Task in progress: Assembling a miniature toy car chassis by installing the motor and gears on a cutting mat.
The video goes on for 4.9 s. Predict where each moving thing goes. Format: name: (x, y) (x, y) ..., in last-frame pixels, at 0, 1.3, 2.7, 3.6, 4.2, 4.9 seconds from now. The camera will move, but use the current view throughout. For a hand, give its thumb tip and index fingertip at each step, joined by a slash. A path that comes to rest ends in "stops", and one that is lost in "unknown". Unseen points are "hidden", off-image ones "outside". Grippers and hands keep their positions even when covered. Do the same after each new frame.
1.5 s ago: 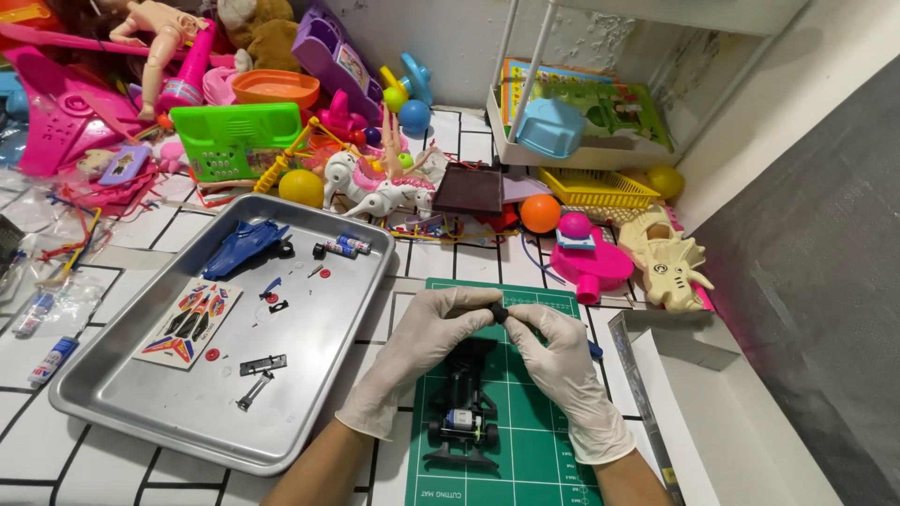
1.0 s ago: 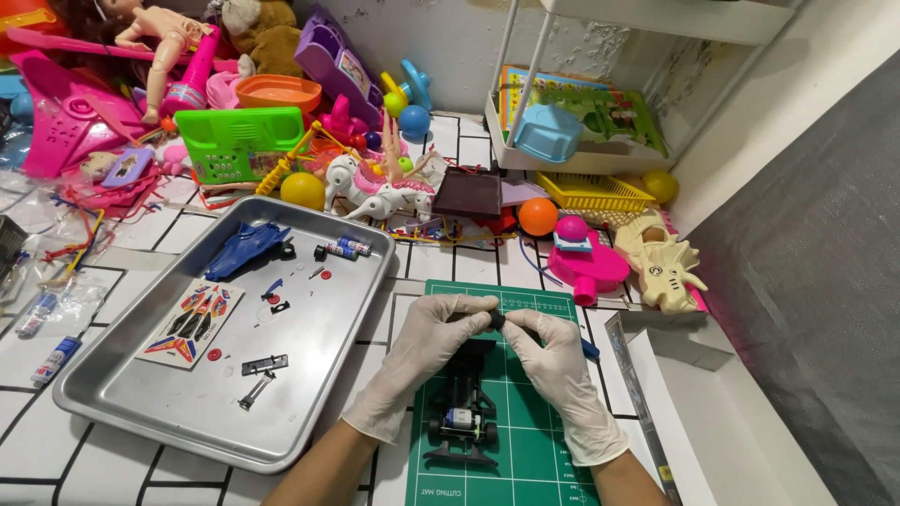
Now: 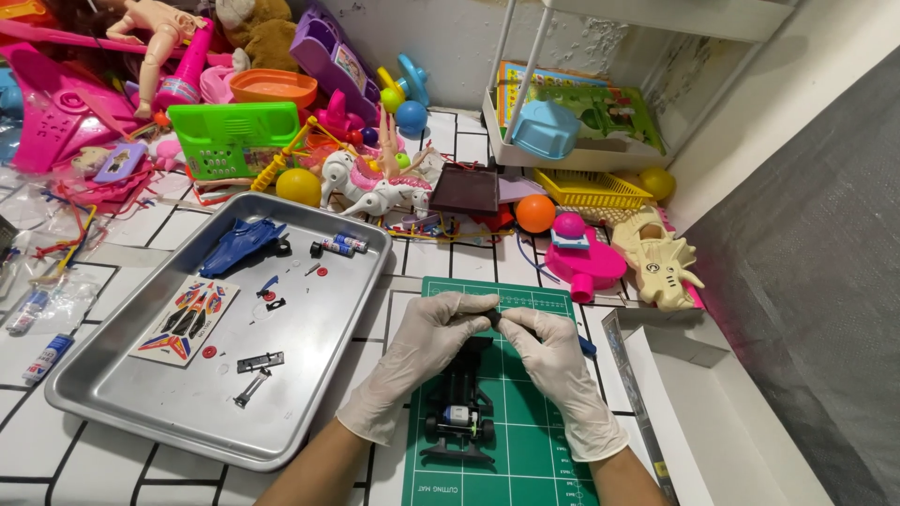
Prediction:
right hand: (501, 320)/(495, 319) (502, 318)/(494, 321) (501, 323)/(489, 334) (501, 321)/(494, 332) (498, 324)/(490, 337) (502, 325)/(496, 331)

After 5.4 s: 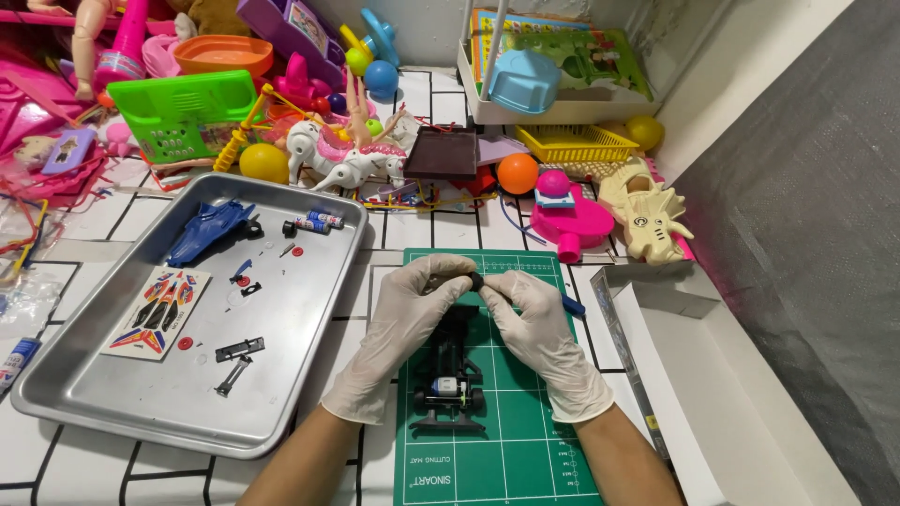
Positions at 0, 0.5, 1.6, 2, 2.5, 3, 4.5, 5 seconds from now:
left hand: (474, 279)/(476, 261) (478, 294)/(480, 280) (470, 280)/(479, 259) (477, 294)/(480, 275) (476, 294)/(476, 276) (474, 274)/(476, 271) stops
right hand: (486, 286)/(476, 288) (485, 297)/(471, 302) (488, 283)/(477, 291) (482, 294)/(471, 304) (472, 294)/(459, 310) (473, 290)/(463, 296) (475, 287)/(468, 313) (483, 288)/(475, 300)

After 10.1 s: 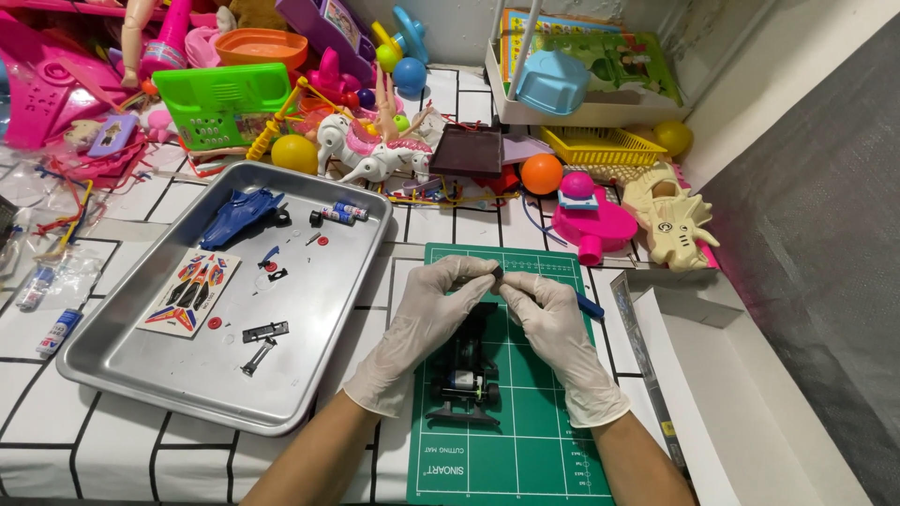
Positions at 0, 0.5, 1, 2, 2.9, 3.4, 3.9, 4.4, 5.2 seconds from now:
small black wheel with axle: (498, 273) (496, 274) (499, 282) (504, 268) (527, 259) (525, 267) (518, 271) (512, 281) hidden
flat black plastic cover piece: (266, 330) (266, 330) (266, 330) (266, 330) (266, 330) (266, 330) (266, 330) (268, 331) (489, 292)
left hand: (497, 277)/(498, 265) (495, 276)/(497, 258) (498, 282)/(498, 263) (477, 251)/(484, 236) (466, 348)/(445, 301) (460, 297)/(466, 272) (451, 283)/(457, 267) (257, 342)/(273, 324) (469, 279)/(502, 273)
right hand: (502, 284)/(486, 288) (503, 284)/(490, 286) (503, 289)/(490, 293) (506, 276)/(504, 271) (511, 281)/(535, 244) (515, 278)/(511, 258) (514, 279)/(510, 262) (512, 288)/(504, 272) (504, 297)/(502, 278)

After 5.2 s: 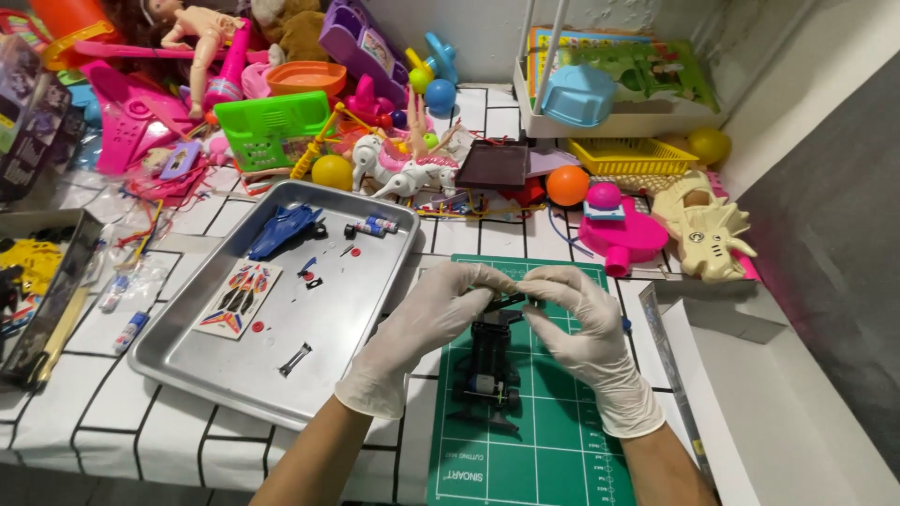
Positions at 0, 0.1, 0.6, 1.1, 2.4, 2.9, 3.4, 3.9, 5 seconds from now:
flat black plastic cover piece: (506, 301) (504, 296) (514, 288) (510, 291) (527, 303) (511, 314) (500, 315) (489, 322) (489, 324)
left hand: (486, 288)/(519, 282) (487, 287)/(519, 284) (475, 268)/(498, 262) (488, 276)/(499, 263) (513, 298)/(526, 296) (507, 317)/(511, 307) (492, 300)/(497, 295) (477, 323)/(476, 319) (474, 322)/(480, 319)
right hand: (522, 306)/(518, 287) (518, 310)/(516, 292) (526, 297)/(517, 283) (531, 307)/(524, 291) (517, 315)/(516, 299) (517, 322)/(512, 311) (510, 332)/(505, 321) (500, 341)/(496, 329) (505, 336)/(497, 331)

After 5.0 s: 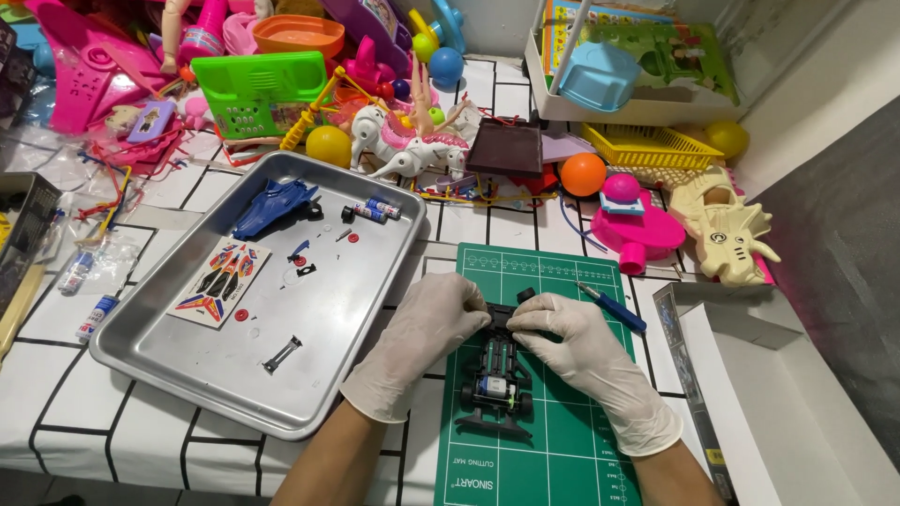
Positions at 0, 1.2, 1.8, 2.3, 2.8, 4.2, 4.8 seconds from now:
flat black plastic cover piece: (499, 320) (499, 320) (493, 324) (499, 317) (522, 315) hidden hidden
left hand: (482, 317)/(488, 314) (482, 323)/(491, 310) (480, 331)/(489, 316) (484, 333)/(494, 314) (388, 254)/(393, 237) (549, 300)/(546, 284) (554, 304)/(548, 290)
right hand: (516, 334)/(508, 328) (516, 331)/(504, 321) (503, 334)/(496, 319) (513, 326)/(506, 311) (542, 312)/(535, 303) (540, 302)/(541, 287) (551, 294)/(548, 295)

